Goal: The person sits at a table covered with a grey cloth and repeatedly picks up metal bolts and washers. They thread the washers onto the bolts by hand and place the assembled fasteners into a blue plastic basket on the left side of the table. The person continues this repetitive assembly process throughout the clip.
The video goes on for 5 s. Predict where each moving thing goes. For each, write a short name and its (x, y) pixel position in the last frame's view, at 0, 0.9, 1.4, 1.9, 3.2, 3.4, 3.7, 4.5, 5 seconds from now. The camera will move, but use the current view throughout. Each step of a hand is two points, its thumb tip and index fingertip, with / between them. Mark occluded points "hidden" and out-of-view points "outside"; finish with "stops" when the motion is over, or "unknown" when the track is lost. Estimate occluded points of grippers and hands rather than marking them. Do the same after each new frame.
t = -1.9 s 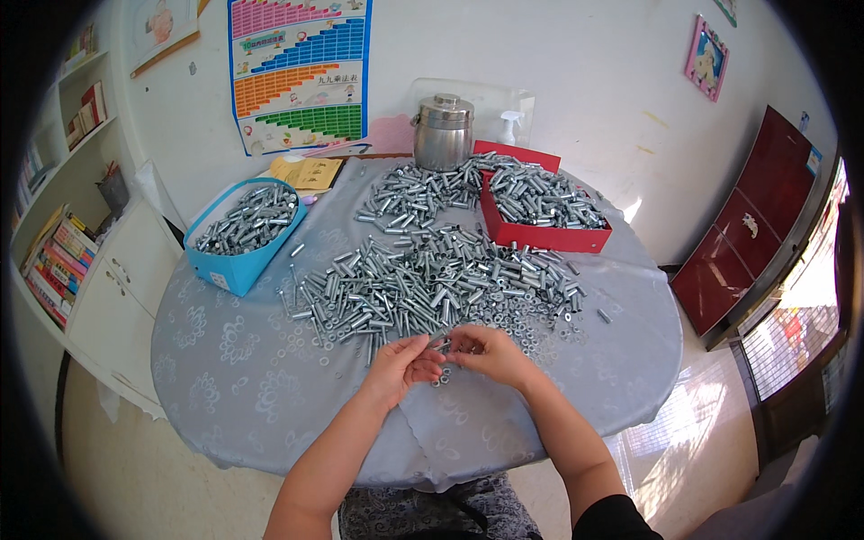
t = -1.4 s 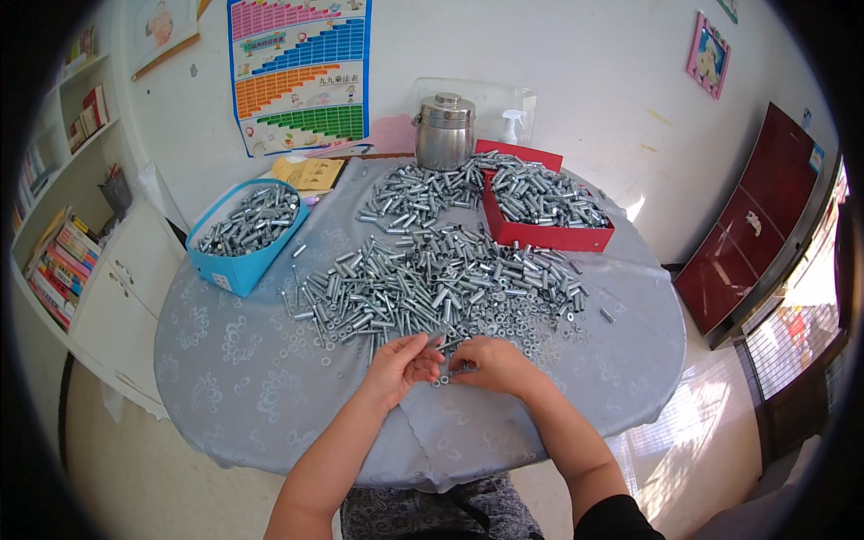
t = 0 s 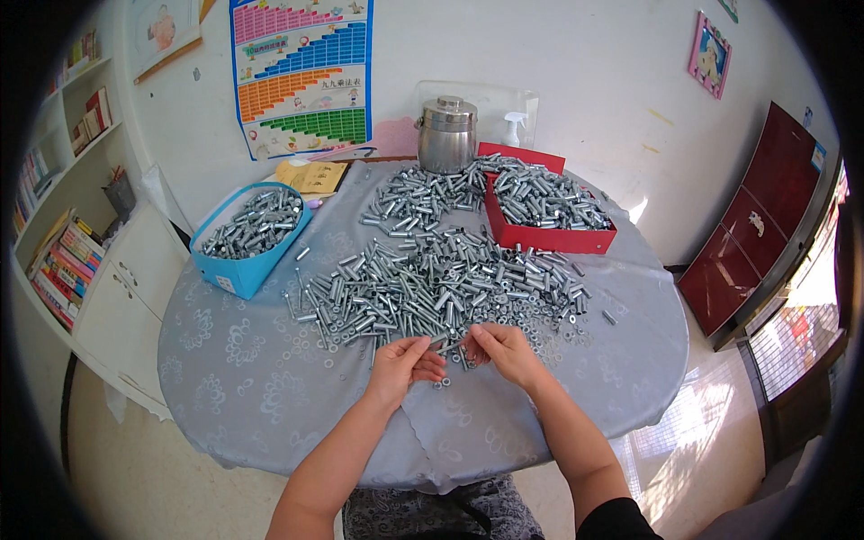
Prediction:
silver sleeve anchor bolt: (436, 344) (442, 345) (382, 311) (289, 233) hidden hidden hidden hidden hidden
silver sleeve anchor bolt: hidden hidden hidden hidden (435, 328) (443, 334) (450, 347) (439, 346) (443, 347)
left hand: (424, 338)/(438, 346) (427, 341)/(436, 348) (370, 312)/(377, 314) (295, 244)/(286, 236) (420, 326)/(423, 321) (429, 333)/(430, 328) (449, 356)/(446, 344) (442, 349)/(439, 332) (441, 346)/(435, 339)
right hand: (472, 331)/(459, 335) (460, 343)/(457, 340) (459, 354)/(458, 345) (466, 336)/(471, 328) (476, 324)/(477, 312) (474, 328)/(475, 316) (465, 339)/(458, 333) (502, 334)/(502, 326) (486, 344)/(490, 339)

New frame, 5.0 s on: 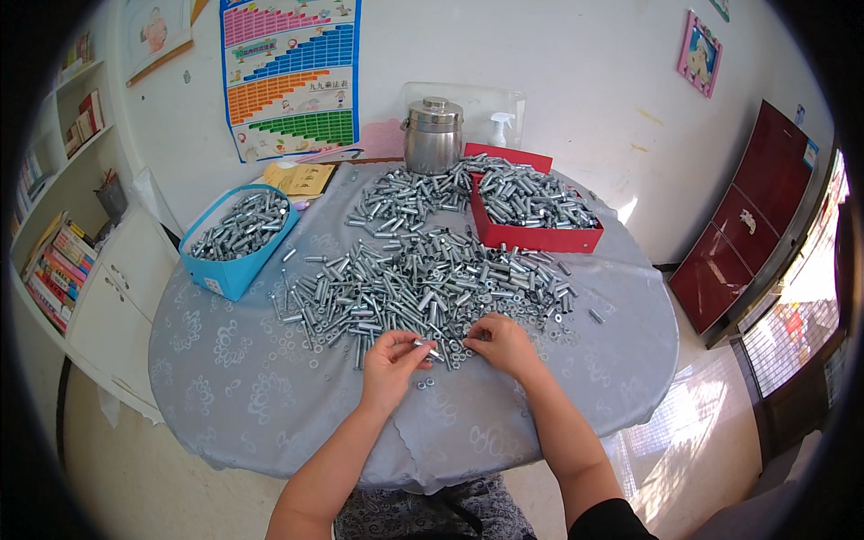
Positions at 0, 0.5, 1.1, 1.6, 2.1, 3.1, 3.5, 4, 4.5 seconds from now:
left hand: (424, 346)/(418, 339) (420, 343)/(414, 340) (422, 344)/(413, 341) (414, 345)/(410, 342) (411, 342)/(413, 344) stops
right hand: (470, 344)/(474, 338) (475, 349)/(472, 341) (472, 353)/(469, 342) (454, 352)/(456, 347) (454, 341)/(449, 330) (480, 346)/(477, 339) (460, 358)/(461, 351) (455, 344)/(455, 337) (451, 348)/(455, 340)

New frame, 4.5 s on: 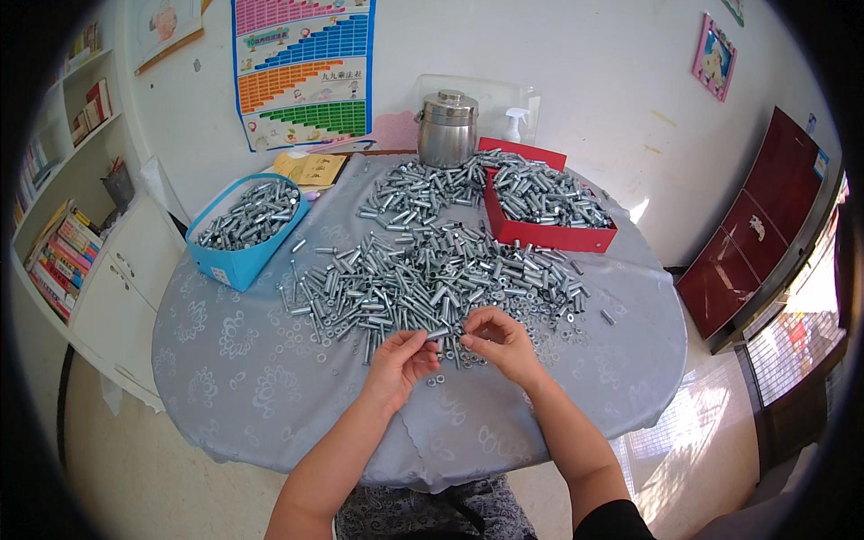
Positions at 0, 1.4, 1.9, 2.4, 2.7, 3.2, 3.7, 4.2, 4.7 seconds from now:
silver sleeve anchor bolt: (437, 333) (443, 339) (444, 341) (448, 345) (462, 350) (384, 299) hidden hidden hidden
left hand: (418, 335)/(423, 338) (424, 337)/(427, 341) (424, 338)/(425, 341) (431, 342)/(432, 346) (441, 349)/(443, 350) (368, 295)/(366, 296) (290, 226)/(284, 208) (277, 219)/(271, 201) (246, 216)/(239, 204)
right hand: (463, 345)/(467, 337) (472, 326)/(465, 334) (464, 340)/(464, 336) (472, 340)/(469, 343) (477, 350)/(478, 347) (492, 336)/(485, 337) (483, 346)/(476, 341) (480, 320)/(467, 314) (462, 317)/(451, 304)

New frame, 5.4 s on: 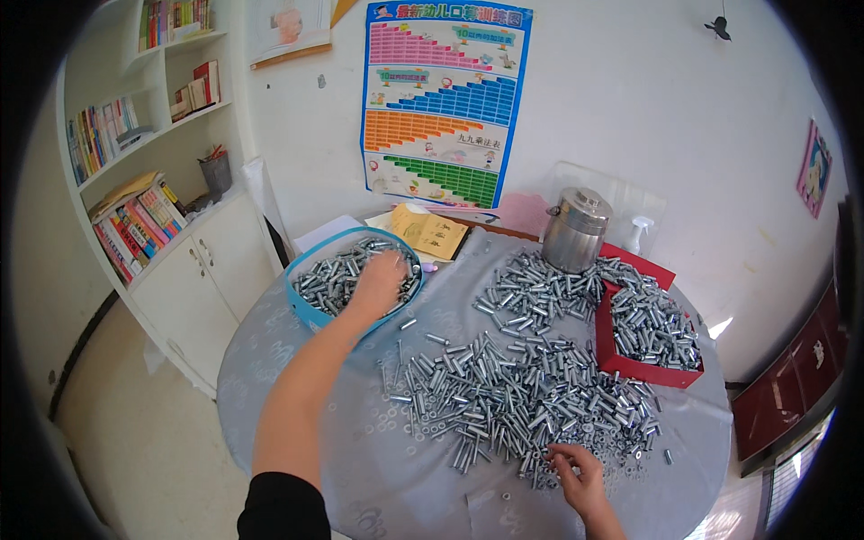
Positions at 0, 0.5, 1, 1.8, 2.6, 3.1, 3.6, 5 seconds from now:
silver sleeve anchor bolt: hidden hidden hidden (452, 436) (497, 439) (520, 434) (518, 450) (511, 451)
left hand: (394, 281)/(397, 271) (419, 313)/(423, 309) (442, 400)/(434, 396) (456, 449)/(439, 448) (497, 445)/(489, 443) (508, 438)/(506, 436) (506, 451)/(511, 444) (498, 451)/(507, 445)
right hand: (556, 458)/(550, 449) (560, 453)/(555, 446) (558, 450)/(553, 443) (542, 438)/(544, 427) (542, 437)/(549, 430) (550, 446)/(552, 437) (542, 461)/(540, 452) (561, 477)/(564, 469)

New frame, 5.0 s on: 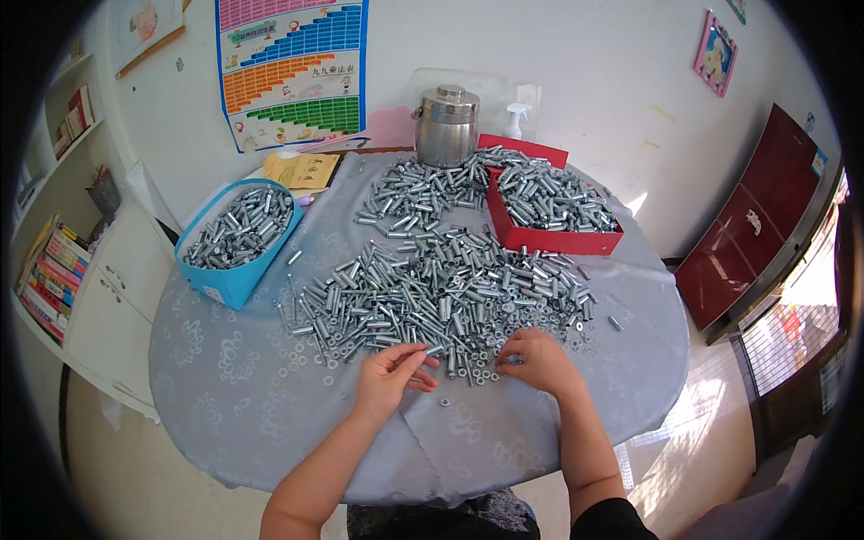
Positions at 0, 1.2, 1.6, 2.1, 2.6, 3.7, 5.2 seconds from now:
silver sleeve anchor bolt: (433, 351) (439, 357) (446, 367) (444, 361) (444, 361) (455, 372) (451, 368)
left hand: (418, 354)/(427, 347) (424, 361)/(432, 353) (430, 367)/(441, 363) (427, 365)/(437, 360) (429, 364)/(437, 358) (436, 371)/(447, 367) (433, 366)/(442, 366)
right hand: (503, 369)/(504, 359) (482, 363)/(487, 356) (471, 362)/(469, 355) (471, 360)/(470, 348) (537, 351)/(544, 347) (475, 381)/(474, 366) (471, 375)/(471, 361)

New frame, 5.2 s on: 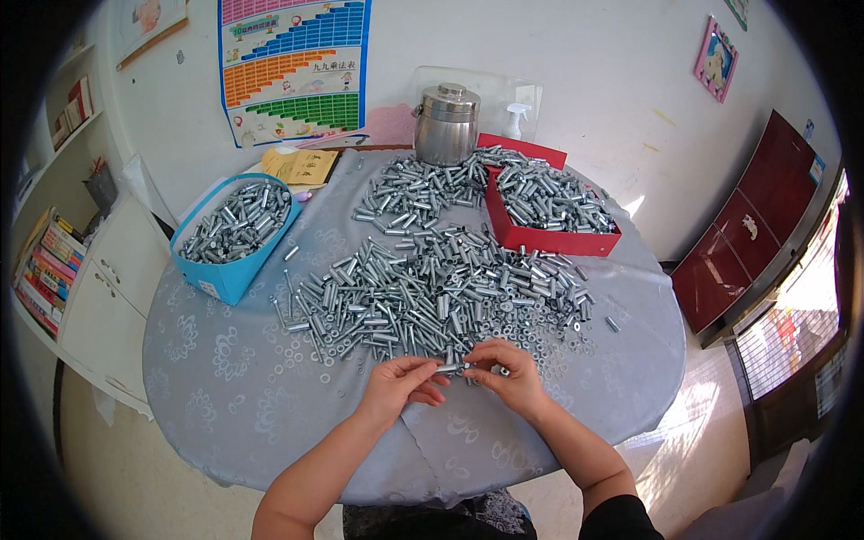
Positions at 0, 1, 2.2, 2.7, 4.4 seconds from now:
silver sleeve anchor bolt: (448, 367) (442, 366) (453, 369) (354, 302) (218, 209)
left hand: (430, 365)/(440, 365) (425, 361)/(437, 365) (430, 363)/(438, 364) (340, 308)/(344, 302) (232, 212)/(231, 217)
right hand: (469, 375)/(469, 360) (478, 361)/(467, 365) (475, 361)/(476, 358) (471, 380)/(479, 370) (483, 364)/(489, 359)

